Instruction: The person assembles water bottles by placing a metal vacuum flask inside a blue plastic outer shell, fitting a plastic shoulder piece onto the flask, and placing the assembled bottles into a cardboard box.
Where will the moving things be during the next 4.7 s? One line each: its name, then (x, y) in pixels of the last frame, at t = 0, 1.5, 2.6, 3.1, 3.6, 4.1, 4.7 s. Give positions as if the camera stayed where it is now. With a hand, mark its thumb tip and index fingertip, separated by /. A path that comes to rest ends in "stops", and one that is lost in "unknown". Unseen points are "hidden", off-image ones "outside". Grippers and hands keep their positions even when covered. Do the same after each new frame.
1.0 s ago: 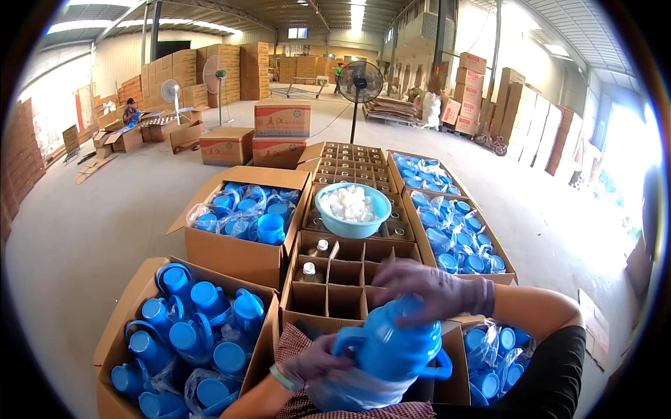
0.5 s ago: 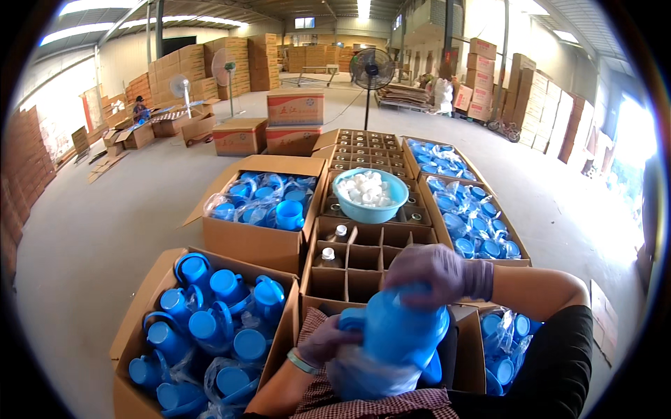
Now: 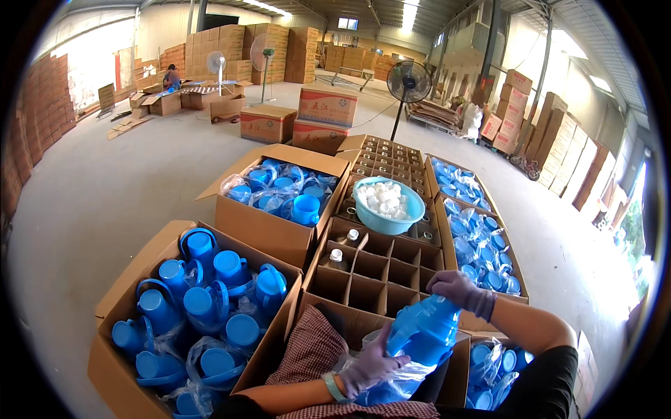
blue thermos bottle in clear plastic wrap: (411, 348) (360, 285) (364, 282) (384, 289) (385, 284) (363, 265) (370, 303)
left hand: (411, 353)/(400, 323) (280, 290)/(305, 276) (296, 282)/(320, 272) (320, 291)/(344, 282) (322, 285)/(341, 273) (342, 298)/(358, 287) (319, 308)/(328, 291)
right hand: (426, 294)/(420, 288) (405, 335)/(434, 311) (444, 310)/(433, 300) (427, 319)/(436, 306) (419, 326)/(420, 311) (398, 322)/(395, 308) (422, 324)/(405, 313)

